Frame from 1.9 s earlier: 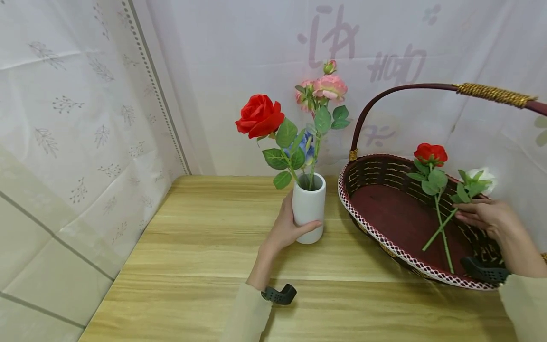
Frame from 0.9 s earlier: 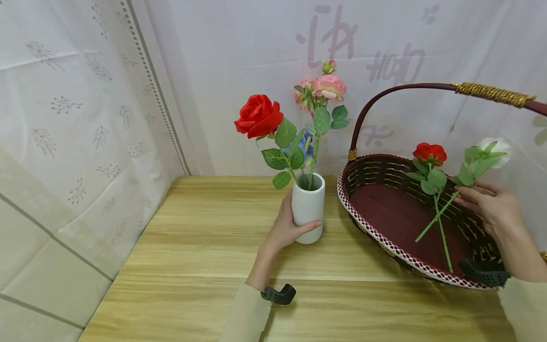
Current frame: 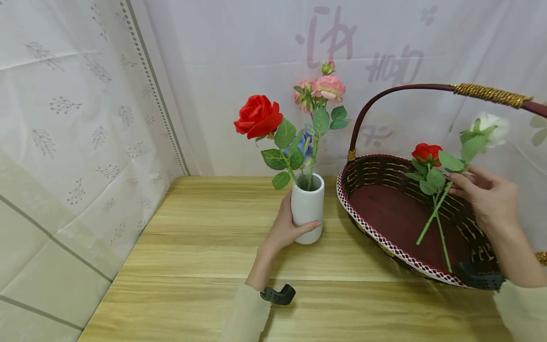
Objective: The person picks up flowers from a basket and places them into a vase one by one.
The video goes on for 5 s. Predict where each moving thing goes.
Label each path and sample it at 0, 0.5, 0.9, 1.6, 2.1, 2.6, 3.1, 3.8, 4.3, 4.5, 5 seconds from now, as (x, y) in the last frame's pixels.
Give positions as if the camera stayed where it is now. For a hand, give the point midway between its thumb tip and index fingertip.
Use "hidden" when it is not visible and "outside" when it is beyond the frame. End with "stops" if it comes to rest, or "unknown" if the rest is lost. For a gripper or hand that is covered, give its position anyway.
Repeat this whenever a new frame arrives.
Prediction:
white rose: (456, 170) (452, 169) (442, 169) (411, 176) (391, 173) (381, 160) (388, 137) (392, 109) (388, 110) (382, 111) (363, 126)
right hand: (452, 169) (445, 169) (434, 173) (404, 184) (383, 185) (372, 173) (378, 145) (381, 115) (376, 114) (369, 118) (350, 133)

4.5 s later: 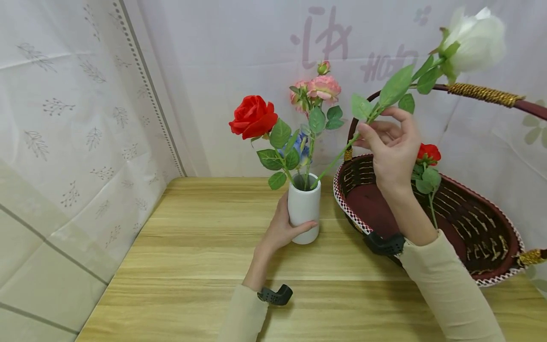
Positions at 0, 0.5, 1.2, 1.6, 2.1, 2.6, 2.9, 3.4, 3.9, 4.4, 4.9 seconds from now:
white rose: (377, 111) (358, 125) (341, 141) (333, 147) (325, 153) (322, 154) stops
right hand: (364, 118) (345, 133) (330, 146) (324, 153) (317, 158) (313, 164) (310, 167) (313, 169) (320, 173) (334, 176) (357, 172)

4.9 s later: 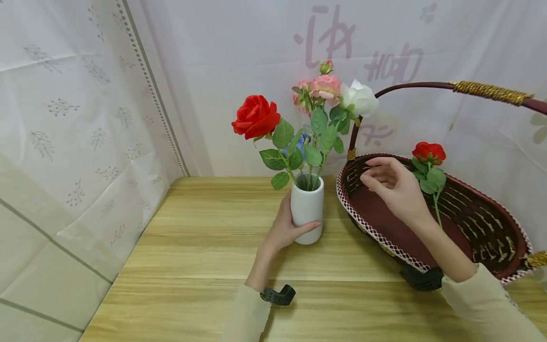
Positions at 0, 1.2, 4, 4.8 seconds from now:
red rose: (435, 194) (435, 194) (437, 188) (445, 178)
right hand: (360, 172) (417, 165) (431, 190) (439, 173)

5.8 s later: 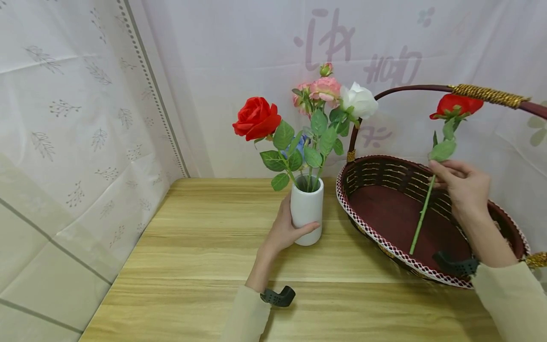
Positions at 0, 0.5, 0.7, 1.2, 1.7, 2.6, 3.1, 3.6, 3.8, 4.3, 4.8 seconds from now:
red rose: (437, 166) (429, 169) (422, 172) (406, 177) (388, 180) (388, 157) (401, 138) (409, 121) (406, 122) (382, 133) (364, 144)
right hand: (430, 163) (421, 165) (415, 167) (399, 173) (378, 177) (379, 154) (393, 131) (397, 117) (394, 117) (369, 131) (350, 141)

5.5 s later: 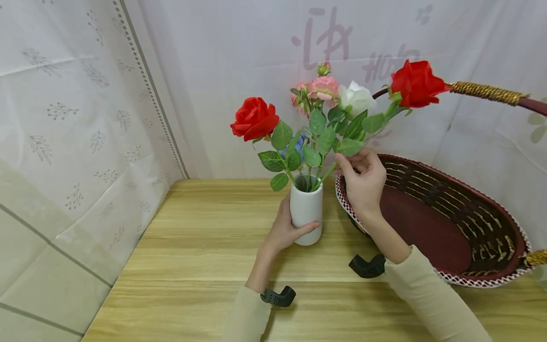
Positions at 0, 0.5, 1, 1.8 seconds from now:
red rose: (347, 154) (343, 157) (339, 159) (334, 161)
right hand: (336, 156) (333, 160) (327, 162) (322, 166)

